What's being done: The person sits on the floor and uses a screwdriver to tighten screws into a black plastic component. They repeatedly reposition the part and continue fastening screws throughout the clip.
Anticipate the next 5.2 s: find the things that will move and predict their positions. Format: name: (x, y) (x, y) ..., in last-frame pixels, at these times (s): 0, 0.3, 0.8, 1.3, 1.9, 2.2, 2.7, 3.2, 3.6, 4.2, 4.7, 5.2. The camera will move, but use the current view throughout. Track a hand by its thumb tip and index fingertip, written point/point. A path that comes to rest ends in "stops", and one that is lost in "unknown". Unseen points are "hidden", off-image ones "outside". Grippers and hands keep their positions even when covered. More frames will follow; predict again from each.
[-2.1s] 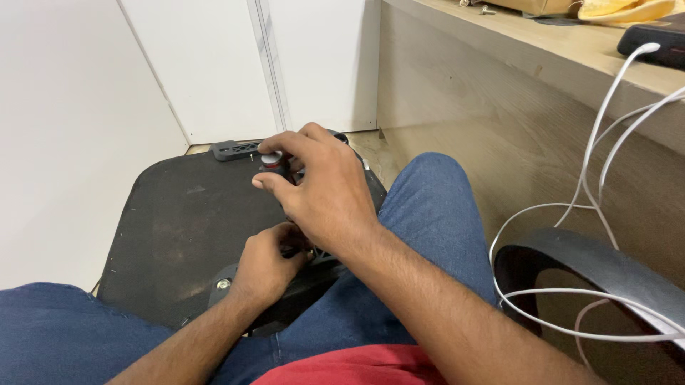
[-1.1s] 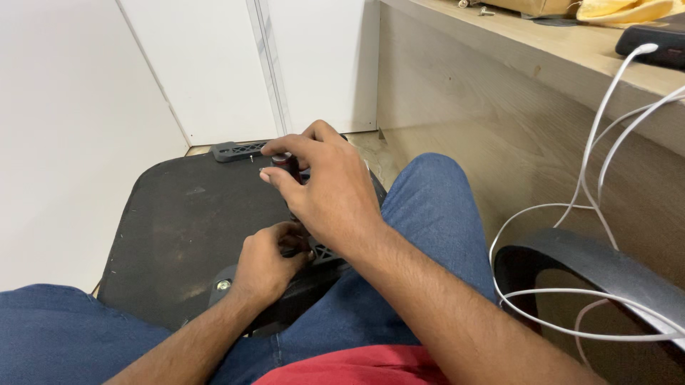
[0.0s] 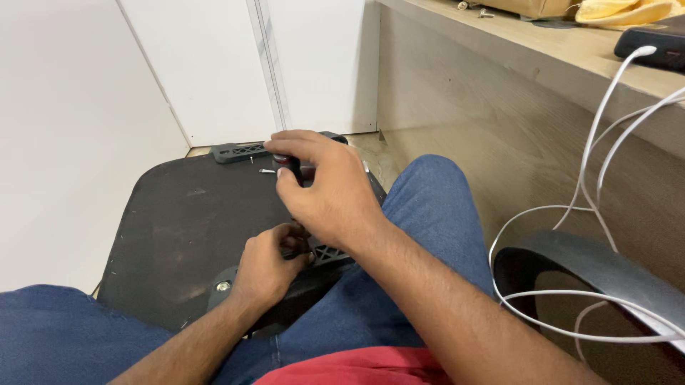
red and black screwdriver: (292, 174) (286, 195) (294, 176) (299, 174) (295, 173) (291, 191) (283, 174) (285, 180) (280, 173) (276, 174) (292, 175) (294, 193)
right hand: (279, 169)/(268, 145) (268, 176)/(270, 148) (280, 169)/(271, 144) (285, 168)/(275, 141) (287, 167)/(278, 147) (286, 166)/(279, 149) (265, 177)/(265, 158) (267, 177)/(271, 159) (269, 174)/(269, 153) (260, 178)/(273, 160) (268, 173)/(290, 153) (290, 166)/(280, 141)

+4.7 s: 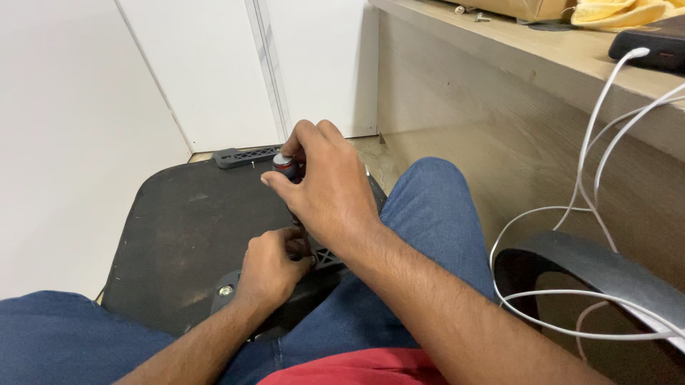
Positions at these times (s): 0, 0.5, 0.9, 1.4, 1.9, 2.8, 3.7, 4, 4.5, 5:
red and black screwdriver: (291, 179) (293, 196) (295, 193) (299, 178) (290, 198) (294, 193) (290, 196) (294, 196) (298, 177) (291, 177)
right hand: (266, 177)/(289, 157) (289, 170)/(279, 145) (278, 175)/(287, 152) (277, 177)/(284, 154) (275, 178)/(282, 155) (283, 170)/(288, 152) (280, 167)/(276, 156) (270, 175)/(283, 157) (287, 169)/(277, 151) (275, 174)/(277, 155)

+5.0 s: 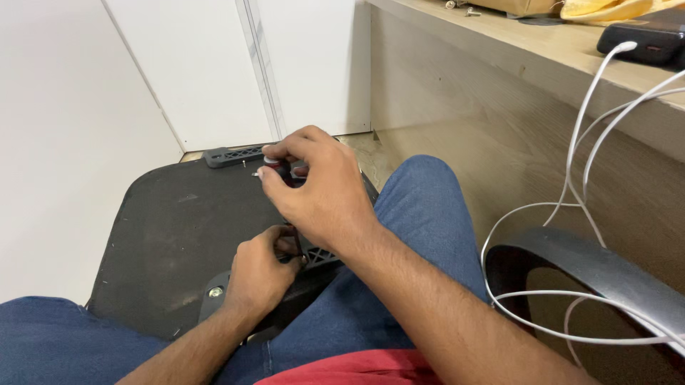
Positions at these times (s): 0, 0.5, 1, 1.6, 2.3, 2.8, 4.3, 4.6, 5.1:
right hand: (264, 175)/(266, 156) (262, 170)/(258, 154) (253, 181)/(267, 164) (252, 178)/(271, 164) (264, 177)/(251, 154) (259, 182)/(264, 157) (257, 184)/(264, 164) (274, 175)/(266, 154) (265, 178)/(267, 160)

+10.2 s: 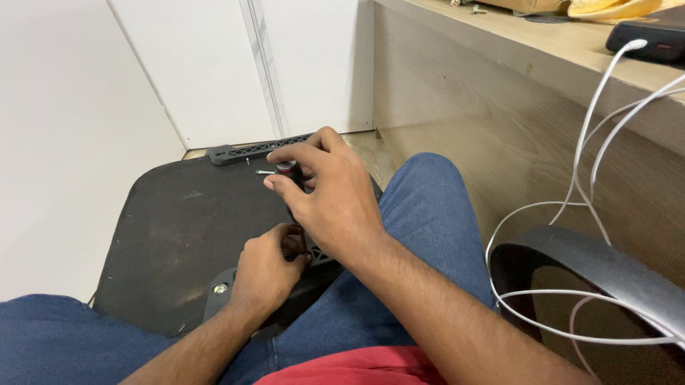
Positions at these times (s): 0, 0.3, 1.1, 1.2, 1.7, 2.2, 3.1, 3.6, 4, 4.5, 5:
red and black screwdriver: (294, 181) (281, 180) (291, 183) (287, 184) (285, 187) (286, 187) (285, 184) (286, 184) (278, 191) stops
left hand: (304, 257)/(300, 235) (306, 258)/(301, 243) (304, 257)/(299, 241) (304, 255)/(302, 241) (305, 255)/(300, 239) (307, 253)/(301, 242) (305, 256)/(300, 243) (305, 257)/(299, 242) (313, 253)/(301, 246) (309, 259)/(292, 248) (312, 263)/(305, 252)
right hand: (272, 181)/(273, 161) (268, 182)/(263, 156) (274, 180)/(266, 158) (273, 181)/(259, 156) (267, 181)/(257, 159) (272, 182)/(256, 159) (265, 185)/(266, 166) (270, 181)/(271, 162) (266, 185)/(258, 165) (265, 185)/(254, 165) (257, 192)/(266, 168)

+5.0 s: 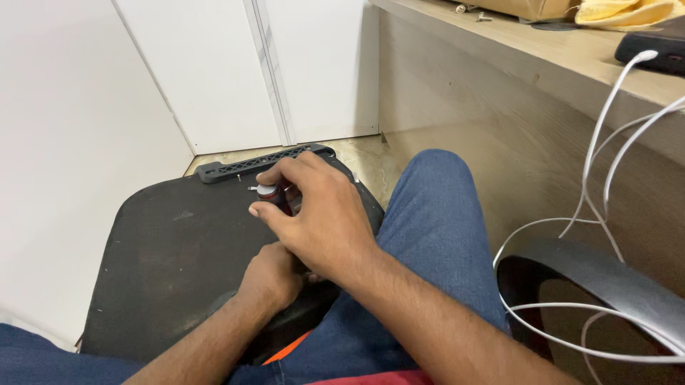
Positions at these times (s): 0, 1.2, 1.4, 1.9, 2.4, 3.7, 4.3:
red and black screwdriver: (278, 204) (273, 212) (278, 208) (271, 217) (279, 215) (283, 207) (288, 202)
left hand: (313, 276)/(306, 265) (302, 272)/(292, 260) (308, 273)/(292, 267) (300, 270)/(292, 267) (304, 270)/(290, 264) (292, 235)/(282, 219) (297, 241)/(293, 221)
right hand: (256, 210)/(266, 185) (259, 213)/(240, 177) (253, 219)/(249, 180) (267, 223)/(243, 175) (256, 224)/(262, 182) (266, 219)/(289, 186) (268, 204)/(261, 173)

